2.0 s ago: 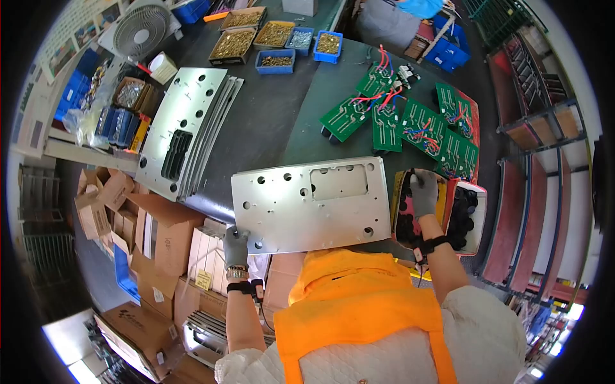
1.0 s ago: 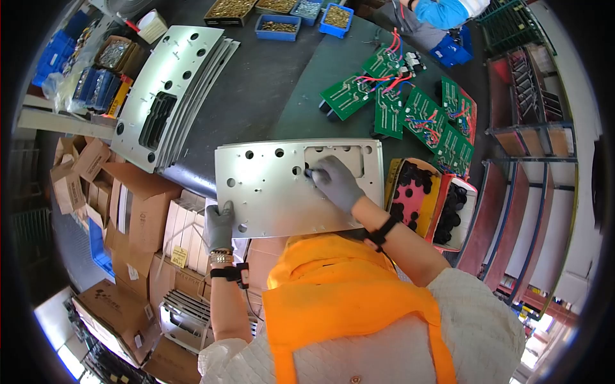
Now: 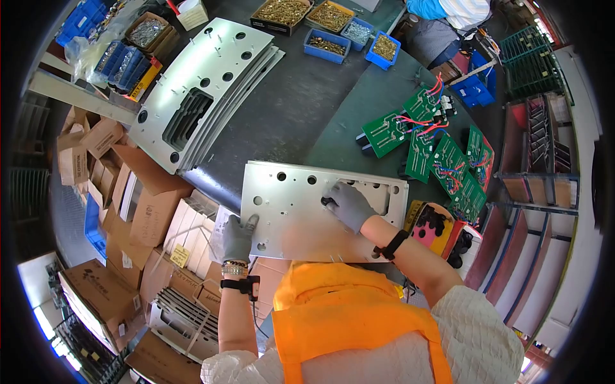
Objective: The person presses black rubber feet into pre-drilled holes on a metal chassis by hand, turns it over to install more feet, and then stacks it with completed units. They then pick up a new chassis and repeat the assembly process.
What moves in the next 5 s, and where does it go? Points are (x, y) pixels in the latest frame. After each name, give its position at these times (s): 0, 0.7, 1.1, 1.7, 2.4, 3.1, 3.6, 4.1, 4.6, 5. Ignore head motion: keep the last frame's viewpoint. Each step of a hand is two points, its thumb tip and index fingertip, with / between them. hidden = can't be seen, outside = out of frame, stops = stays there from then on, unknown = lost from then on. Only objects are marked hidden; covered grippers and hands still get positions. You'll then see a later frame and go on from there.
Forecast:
silver metal chassis panel: (322, 212) (323, 214) (323, 213) (341, 215) (341, 215) (341, 210) (338, 209) (338, 211) stops
handful of black rubber feet: hidden hidden hidden (422, 225) (395, 238) (354, 225) (350, 222) (351, 223) (352, 219) (347, 219)
left hand: (258, 217)/(241, 226) (257, 218)/(241, 225) (255, 216)/(245, 223) (298, 217)/(292, 203) (401, 220)/(407, 227) (362, 216)/(367, 215) (357, 215)/(359, 213) (358, 215)/(359, 213) (357, 210)/(359, 210) (352, 212)/(354, 205)
right hand: (331, 204)/(327, 196) (331, 203)/(328, 197) (355, 215)/(349, 208) (415, 229)/(425, 216) (399, 244)/(399, 228) (398, 199)/(398, 187) (397, 195)/(398, 186) (399, 195)/(395, 187) (396, 184)/(393, 177) (371, 185)/(366, 185)

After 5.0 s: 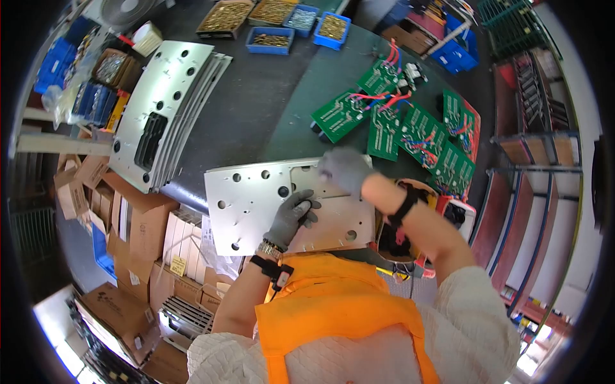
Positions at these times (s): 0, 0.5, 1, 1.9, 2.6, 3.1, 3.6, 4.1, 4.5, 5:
black rubber foot: hidden hidden hidden hidden (242, 206) (237, 179) stops
handful of black rubber feet: (305, 211) (262, 217) (263, 216) (265, 216) (250, 213) hidden hidden hidden hidden hidden
left hand: (307, 203)/(312, 195) (258, 210)/(263, 198) (260, 207)/(266, 198) (260, 208)/(265, 197) (248, 205)/(251, 194) (259, 217)/(265, 196) (266, 215)/(270, 194) stops
right hand: (325, 173)/(321, 173) (267, 175)/(267, 171) (269, 178)/(265, 169) (266, 171)/(264, 167) (240, 206)/(242, 202) (242, 183)/(236, 176) (238, 181)/(238, 174) (237, 174)/(234, 174) (240, 175)/(236, 172) (247, 182)/(243, 178)

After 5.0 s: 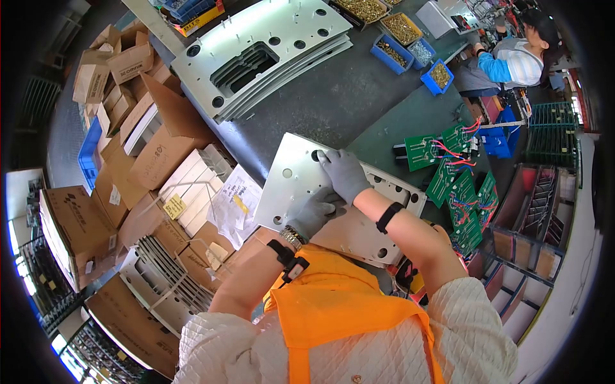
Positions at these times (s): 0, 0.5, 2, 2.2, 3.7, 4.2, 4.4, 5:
black rubber foot: hidden (293, 196) hidden hidden hidden hidden hidden (291, 171)
left hand: (335, 208)/(342, 189) (280, 191)/(286, 173) (271, 209)/(261, 199) (266, 205)/(258, 195) unknown
right hand: (326, 165)/(322, 159) (294, 204)/(290, 191) (283, 179)/(284, 174) (290, 174)/(287, 167) unknown

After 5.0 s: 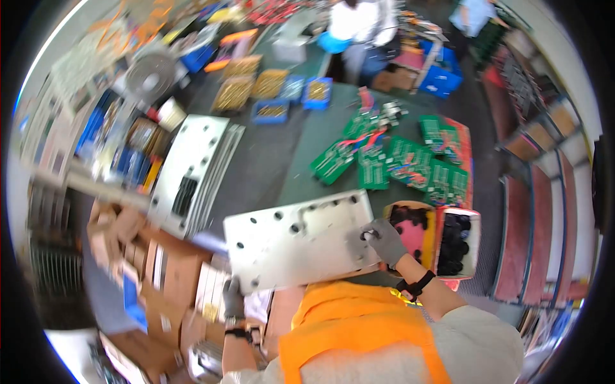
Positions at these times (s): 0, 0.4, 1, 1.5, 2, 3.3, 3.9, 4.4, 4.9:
silver metal chassis panel: (302, 241) (290, 243) (282, 244) (280, 243) (297, 237) (308, 240) stops
black rubber foot: (366, 235) (264, 288) (263, 284) (263, 282) hidden (257, 279) (257, 279) hidden hidden
left hand: (234, 277)/(241, 278) (231, 281)/(237, 283) (230, 280)/(236, 280) (231, 280)/(235, 280) (231, 278)/(235, 273) (258, 278)/(243, 275) stops
right hand: (367, 237)/(366, 232) (254, 291)/(252, 288) (254, 290)/(247, 284) (253, 287)/(251, 284) (247, 284)/(251, 279) (406, 241)/(405, 235) (453, 238)/(456, 233) (362, 264)/(360, 254) (362, 265)/(362, 254)

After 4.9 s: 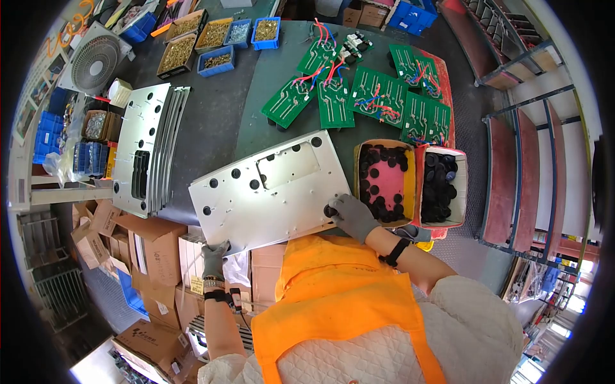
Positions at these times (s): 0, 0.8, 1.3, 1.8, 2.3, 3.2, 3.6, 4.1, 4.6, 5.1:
silver metal chassis panel: (271, 194) (270, 192) (270, 194) (262, 201) (235, 200) (156, 133) (134, 142) (142, 151) stops
silver metal chassis panel: hidden hidden hidden hidden hidden (155, 221) (155, 221) (245, 196) (268, 191) (272, 191)
black rubber foot: (255, 184) (255, 184) (255, 184) (250, 185) (234, 184) (160, 116) (134, 132) (142, 142) stops
black rubber foot: (235, 174) (235, 174) (235, 174) (230, 174) (218, 164) (172, 90) (150, 113) (156, 130) (150, 133) (150, 133)
black rubber foot: (213, 182) (213, 182) (213, 182) (205, 184) (192, 173) (164, 63) (153, 84) (163, 107) (156, 109) (156, 109)
black rubber foot: (207, 210) (207, 210) (207, 210) (198, 214) (179, 214) (138, 57) (139, 72) (154, 94) (148, 95) (148, 95)
black rubber foot: hidden hidden hidden (223, 254) (199, 265) (99, 91) (112, 88) (133, 100) hidden hidden
black rubber foot: (330, 211) (329, 210) (329, 211) (334, 208) (303, 225) (147, 213) (98, 197) (103, 188) (111, 189) (111, 189)
left hand: (226, 241)/(216, 244) (229, 241)/(214, 239) (229, 241)/(215, 241) (204, 246)/(211, 247) (174, 263)/(181, 244) (141, 258)/(150, 212) (112, 209)/(118, 201) (111, 202)/(117, 200) (222, 229)/(207, 225) (246, 166)/(239, 161)
right hand: (334, 217)/(333, 205) (337, 214)/(333, 206) (336, 206)/(327, 199) (342, 181)/(339, 161) (296, 153)/(300, 122) (183, 131)/(194, 148) (177, 168)/(183, 163) (320, 193)/(318, 191) (369, 211)/(370, 191) (370, 202)/(372, 194)

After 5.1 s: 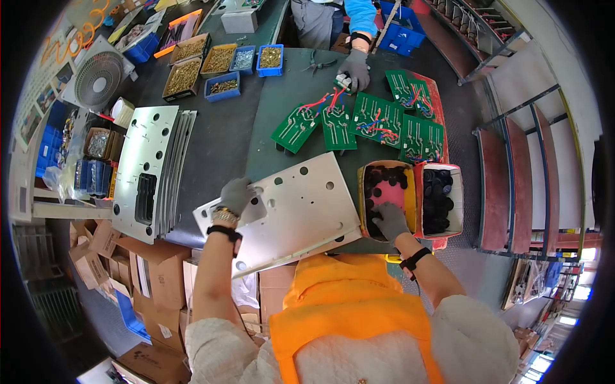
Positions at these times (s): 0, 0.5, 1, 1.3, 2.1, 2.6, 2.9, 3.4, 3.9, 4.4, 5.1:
handful of black rubber feet: (375, 216) (377, 220) (372, 222) (374, 221) (395, 215) (392, 215) (313, 220) (295, 219) (296, 220) (296, 219) (300, 229)
black rubber foot: hidden hidden hidden hidden hidden (412, 203) (363, 213) (338, 211) (337, 210) (336, 211) hidden
left hand: (257, 190)/(249, 185) (272, 255)/(264, 254) (293, 258)/(288, 251) (314, 250)/(309, 243) (384, 198)/(396, 203) (390, 203)/(394, 201) (311, 215)/(311, 208) (296, 218)/(294, 214) (297, 219)/(297, 215) (298, 217)/(298, 214) (300, 226)/(302, 221)
right hand: (375, 219)/(376, 211) (377, 224)/(379, 205) (373, 234)/(368, 211) (376, 229)/(371, 214) (402, 226)/(400, 201) (411, 202)/(408, 194) (364, 215)/(360, 210) (344, 215)/(338, 206) (342, 213)/(339, 206) (339, 205)/(334, 202) (311, 224)/(306, 219)

